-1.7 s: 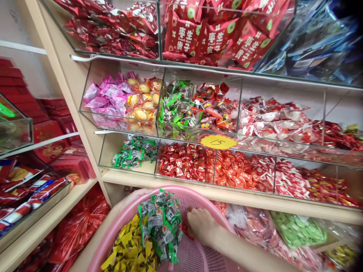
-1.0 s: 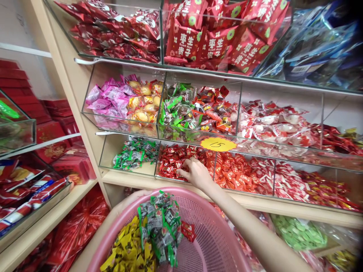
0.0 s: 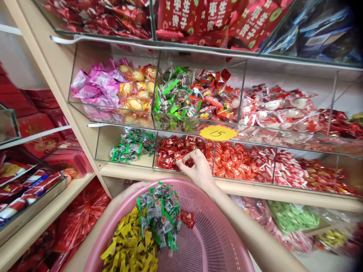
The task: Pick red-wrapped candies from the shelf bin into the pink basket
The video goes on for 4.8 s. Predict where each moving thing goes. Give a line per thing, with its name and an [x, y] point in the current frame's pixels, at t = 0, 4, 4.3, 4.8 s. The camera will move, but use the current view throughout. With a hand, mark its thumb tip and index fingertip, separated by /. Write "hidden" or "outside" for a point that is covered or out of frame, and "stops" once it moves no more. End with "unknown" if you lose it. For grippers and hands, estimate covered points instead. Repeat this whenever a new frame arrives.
right hand: [179, 163]/[185, 164] [193, 161]/[193, 162] [194, 163]/[195, 165] [195, 166]/[194, 170]

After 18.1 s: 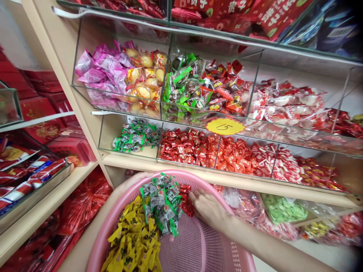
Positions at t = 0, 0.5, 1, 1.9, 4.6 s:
right hand: [198, 202]/[192, 198] [198, 201]/[195, 196] [193, 199]/[197, 193] [196, 159]/[196, 163] [240, 227]/[225, 212]

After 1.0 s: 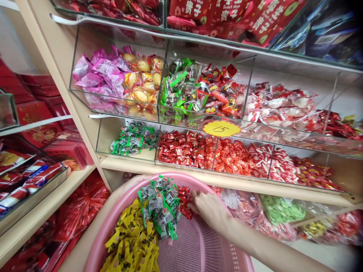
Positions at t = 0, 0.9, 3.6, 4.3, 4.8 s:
right hand: [192, 201]/[195, 196] [195, 161]/[195, 165] [238, 228]/[223, 213] [221, 215]/[214, 202] [221, 212]/[213, 201]

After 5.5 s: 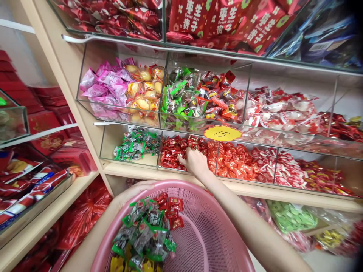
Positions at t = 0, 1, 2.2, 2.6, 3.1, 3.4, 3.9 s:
red-wrapped candy: hidden hidden [179, 159] [178, 205] [174, 213] hidden hidden
right hand: [180, 156]/[187, 156] [179, 222]/[176, 214] [175, 165]/[174, 161] [181, 217]/[178, 210] [178, 223]/[173, 212] [174, 175]/[176, 175] [173, 155]/[177, 151]

